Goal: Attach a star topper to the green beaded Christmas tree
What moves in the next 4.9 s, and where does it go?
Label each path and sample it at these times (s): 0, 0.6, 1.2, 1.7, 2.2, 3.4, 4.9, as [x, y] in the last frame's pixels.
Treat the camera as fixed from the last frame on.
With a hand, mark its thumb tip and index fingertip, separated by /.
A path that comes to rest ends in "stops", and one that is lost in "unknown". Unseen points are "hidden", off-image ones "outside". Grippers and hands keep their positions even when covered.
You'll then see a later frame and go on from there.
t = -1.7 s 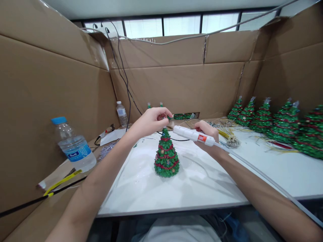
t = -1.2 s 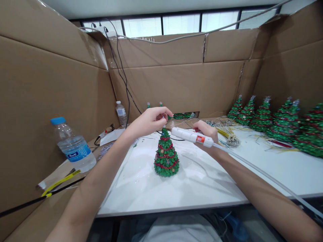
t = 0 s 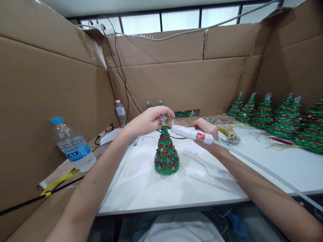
white hot glue gun: [193, 134] [193, 134] [193, 133] [193, 134] [192, 134] [195, 120] [188, 114]
left hand: [158, 121]/[173, 119] [156, 121]/[173, 119] [155, 121]/[172, 120] [158, 118]/[170, 119] [166, 117]/[171, 118] [168, 116]/[169, 117] [168, 117]/[168, 114]
right hand: [194, 132]/[194, 131] [194, 131]/[194, 131] [194, 131]/[195, 131] [192, 130]/[195, 131] [192, 131]/[194, 132] [186, 129]/[195, 129] [187, 124]/[189, 121]

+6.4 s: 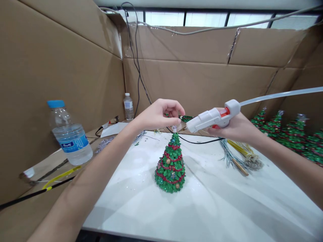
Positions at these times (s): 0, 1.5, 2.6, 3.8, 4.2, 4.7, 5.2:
white hot glue gun: [212, 118] [214, 137] [216, 142] [208, 156] stops
left hand: [180, 124]/[183, 118] [176, 124]/[183, 120] [181, 125]/[184, 121] [186, 124]/[186, 119] [185, 120]/[187, 117] [176, 127]/[177, 126] [178, 127]/[179, 125]
right hand: [207, 129]/[213, 124] [228, 129]/[233, 133] [225, 143]/[226, 144] [179, 129]/[181, 131] [179, 126]/[185, 132] [180, 128]/[181, 130] [182, 128]/[184, 131]

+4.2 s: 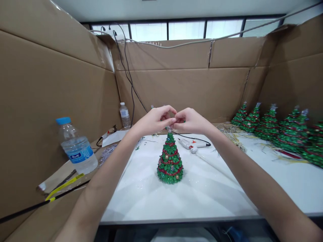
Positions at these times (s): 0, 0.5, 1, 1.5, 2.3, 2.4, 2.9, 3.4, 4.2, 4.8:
left hand: [175, 121]/[177, 119] [169, 128]/[170, 127] [171, 127]/[172, 126] [171, 127]/[172, 127] [171, 128]/[172, 127] [171, 128]/[172, 127] [171, 128]/[172, 128] [172, 129]/[172, 128] [171, 129]/[167, 131] [171, 130]/[166, 132]

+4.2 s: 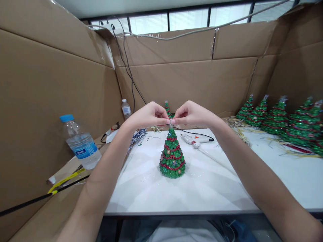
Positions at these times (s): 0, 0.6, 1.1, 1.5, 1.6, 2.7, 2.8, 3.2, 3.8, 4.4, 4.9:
left hand: [171, 124]/[167, 126] [171, 125]/[166, 127] [171, 125]/[166, 126] [171, 125]/[166, 127] [171, 125]/[166, 127] [170, 128]/[166, 129] [170, 129]/[165, 129] [171, 127]/[166, 129] [164, 126]/[169, 126] [163, 128]/[169, 128] [162, 128]/[169, 129]
right hand: [172, 123]/[176, 127] [173, 123]/[176, 127] [173, 123]/[178, 127] [174, 124]/[178, 127] [173, 124]/[178, 128] [173, 126]/[181, 129] [173, 126]/[180, 129] [174, 126]/[178, 129] [181, 124]/[176, 126] [182, 125]/[176, 128] [181, 126]/[176, 128]

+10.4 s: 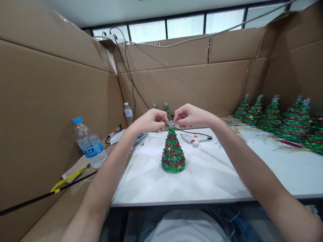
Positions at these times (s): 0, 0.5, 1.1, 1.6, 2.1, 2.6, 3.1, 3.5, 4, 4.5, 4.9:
right hand: [179, 125]/[175, 126] [179, 125]/[175, 126] [178, 125]/[175, 126] [179, 125]/[175, 126] [179, 125]/[175, 126] [179, 125]/[175, 126] [179, 126]/[175, 126] [179, 126]/[176, 126] [180, 125]/[175, 126] [188, 122]/[183, 122] [177, 133]/[178, 133]

